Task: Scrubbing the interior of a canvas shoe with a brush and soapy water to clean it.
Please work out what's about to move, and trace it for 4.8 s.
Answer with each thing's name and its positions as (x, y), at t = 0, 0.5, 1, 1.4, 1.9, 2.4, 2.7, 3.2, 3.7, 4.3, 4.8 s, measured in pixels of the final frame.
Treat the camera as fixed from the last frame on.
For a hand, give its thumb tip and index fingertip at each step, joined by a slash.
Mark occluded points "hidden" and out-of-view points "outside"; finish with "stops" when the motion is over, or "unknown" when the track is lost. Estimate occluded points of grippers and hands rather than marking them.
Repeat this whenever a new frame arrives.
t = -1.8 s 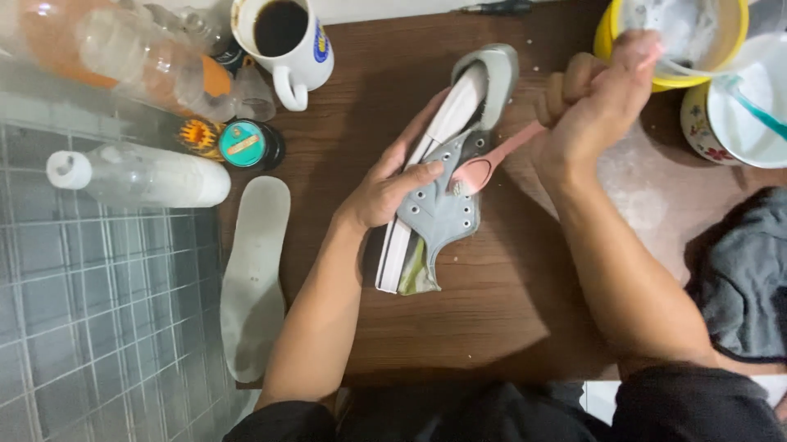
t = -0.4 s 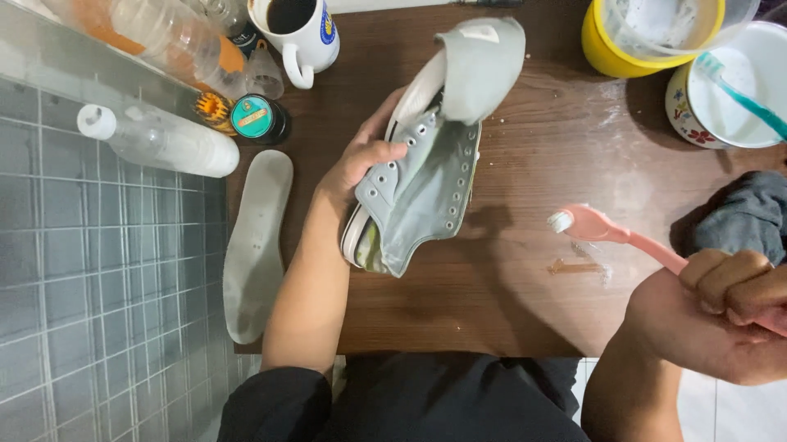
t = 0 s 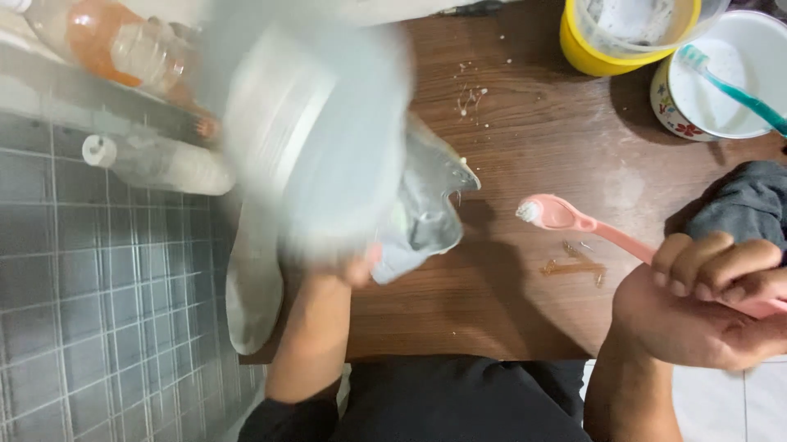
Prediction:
grey-green canvas shoe: (357, 172) (420, 305) (446, 310) (415, 313) (376, 231) (406, 272) (397, 257) (398, 256) (447, 283) (450, 287) (467, 295)
pink long-handled brush: (652, 255) (654, 260) (644, 230) (576, 258) (550, 179) (581, 102) (548, 100) (550, 90) (578, 111) (561, 131) (595, 124)
left hand: (355, 196)/(356, 99) (319, 306)/(370, 256) (378, 268)/(414, 227) (393, 251)/(414, 215) (360, 217)/(367, 191) (366, 211)/(364, 184) (382, 206)/(375, 178) (422, 191)/(401, 153) (450, 221)/(410, 162) (448, 221)/(419, 169) (451, 221)/(423, 169)
right hand: outside/(736, 301) (781, 307)/(712, 266) outside/(736, 249) (621, 255)/(540, 271) (546, 143)/(513, 200) (527, 87)/(536, 145) (527, 85)/(500, 148) (478, 84)/(503, 143) (529, 83)/(531, 146) (516, 98)/(518, 167) (563, 82)/(556, 152)

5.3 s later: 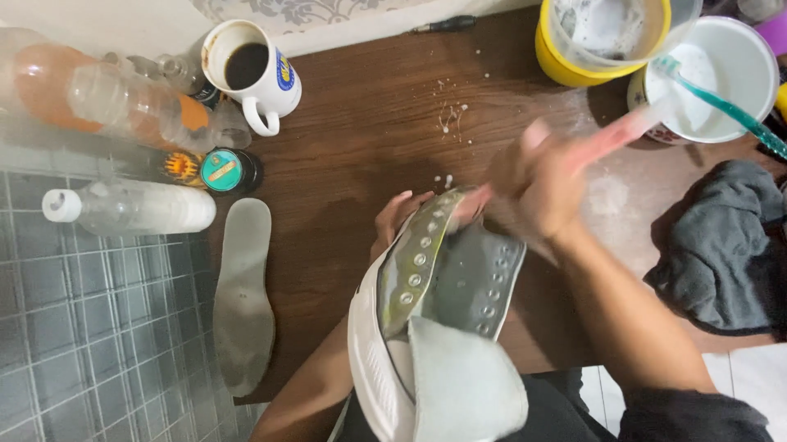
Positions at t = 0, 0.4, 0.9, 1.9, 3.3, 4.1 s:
grey-green canvas shoe: (434, 313) (426, 310) (439, 288) (475, 279) (445, 301) (440, 308)
pink long-handled brush: (556, 163) (613, 125) (522, 266) (764, 201) (544, 92) (490, 56)
left hand: (439, 236)/(405, 197) (423, 225)/(387, 192) (396, 218)/(368, 197) (435, 164)/(468, 158) (440, 171)/(449, 179) (431, 158)/(438, 188)
right hand: (533, 139)/(542, 180) (703, 109)/(603, 149) (492, 262)/(507, 291) outside/(763, 179) (573, 22)/(549, 85) outside/(496, 55)

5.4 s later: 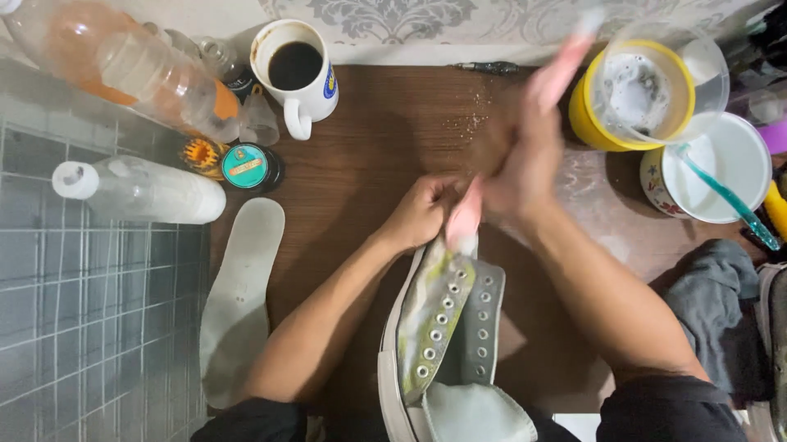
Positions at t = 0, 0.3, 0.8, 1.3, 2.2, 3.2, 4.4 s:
grey-green canvas shoe: (443, 331) (441, 333) (444, 338) (443, 332) (446, 325) (481, 317) (478, 309)
pink long-handled brush: (519, 129) (519, 133) (574, 104) (590, 111) (565, 262) (569, 302) (549, 306)
left hand: (465, 185)/(452, 212) (463, 188)/(448, 215) (466, 191)/(457, 218) (468, 189)/(471, 219) (473, 179)/(487, 213) (465, 267)/(466, 259) (465, 264)/(482, 245)
right hand: (557, 69)/(538, 128) (551, 77)/(539, 131) (613, 57)/(631, 60) (660, 55)/(658, 60) (528, 241)/(526, 277) (530, 283)/(523, 289) (510, 283)/(503, 267)

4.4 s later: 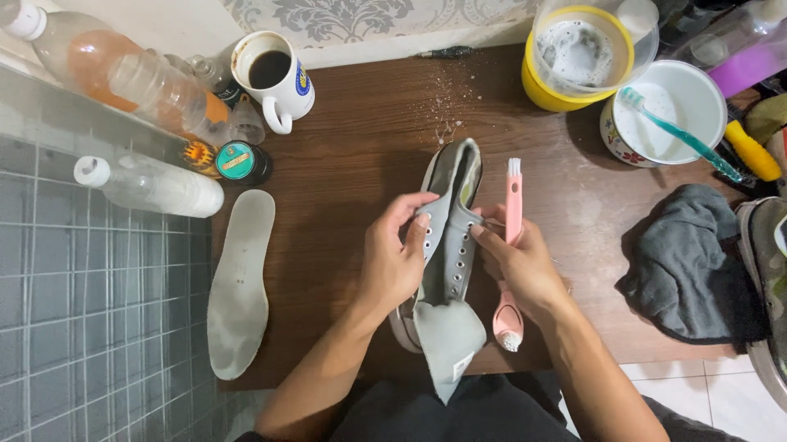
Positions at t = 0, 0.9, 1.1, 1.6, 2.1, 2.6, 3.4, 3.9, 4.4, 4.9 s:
grey-green canvas shoe: (443, 258) (426, 233) (430, 236) (431, 238) (436, 240) (425, 232) (406, 253) (407, 264) stops
pink long-handled brush: (512, 252) (501, 259) (501, 263) (507, 260) (502, 251) (516, 244) (651, 269) (529, 173) (483, 196) (544, 147)
left hand: (421, 213)/(435, 195) (414, 191)/(427, 176) (412, 202)/(422, 194) (408, 218)/(416, 188) (426, 230)/(432, 201) (427, 215)/(423, 202) (446, 230)/(452, 237) (448, 234)/(447, 243) (458, 232)/(444, 239) (437, 228)/(432, 243)
right hand: (474, 235)/(467, 221) (461, 240)/(459, 231) (464, 244)/(459, 240) (476, 242)/(469, 250) (458, 236)/(461, 228) (478, 235)/(480, 246) (703, 240)/(661, 282) (550, 131)/(527, 176) (484, 149)/(485, 192) (539, 114)/(535, 160)

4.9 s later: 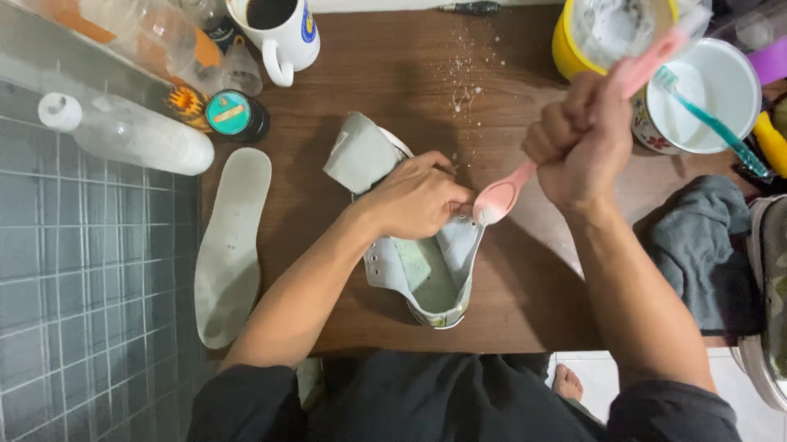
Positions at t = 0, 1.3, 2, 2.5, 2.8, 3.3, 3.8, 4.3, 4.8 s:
grey-green canvas shoe: (412, 239) (412, 239) (412, 241) (411, 240) (411, 243) (411, 241) (411, 243) (409, 243) (435, 210)
pink long-handled brush: (584, 120) (581, 125) (547, 164) (561, 158) (536, 178) (578, 151) (553, 172) (525, 202) (713, 250)
left hand: (447, 202)/(441, 218) (453, 207)/(451, 221) (456, 211)/(444, 221) (461, 211)/(450, 221) (459, 212)/(453, 221) (453, 208)/(463, 218) (468, 214)/(450, 222) (461, 213)/(447, 223) (406, 155)/(405, 167)
right hand: (586, 81)/(570, 135) (615, 91)/(573, 147) (593, 121)/(555, 170) (587, 121)/(558, 172) (561, 146)/(527, 192) (616, 123)/(568, 172) (596, 135)/(551, 187) (633, 183)/(606, 175) outside/(764, 296)

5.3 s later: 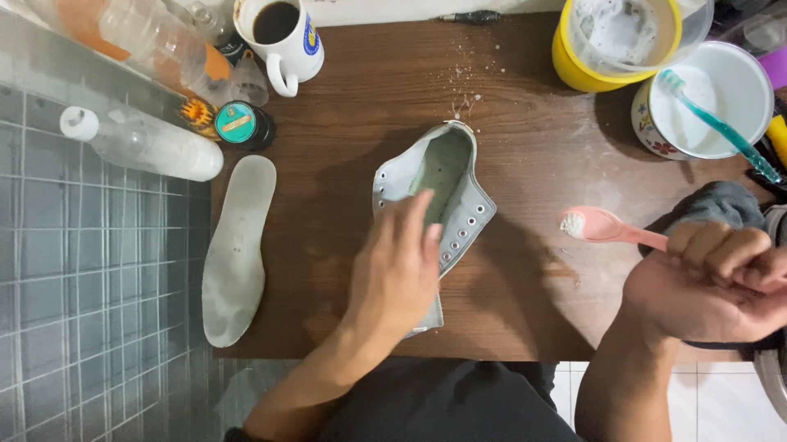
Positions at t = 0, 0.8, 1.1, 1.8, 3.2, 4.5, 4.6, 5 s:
grey-green canvas shoe: (428, 215) (419, 225) (421, 227) stops
pink long-handled brush: (689, 248) (591, 87) (575, 79) (516, 115) (520, 141) (545, 126) (627, 106) (755, 82)
left hand: (434, 225)/(425, 188) (452, 233)/(444, 221) (457, 234)/(446, 226) (457, 234)/(443, 237) (460, 263)/(439, 230) (453, 265)/(433, 250) (458, 260)/(428, 256) (461, 241)/(441, 222)
right hand: outside/(744, 284) (616, 38)/(600, 78) (596, 40)/(574, 95) (542, 57)/(527, 117) (570, 78)/(533, 131) (580, 91)/(549, 133) (670, 86)/(623, 119) outside

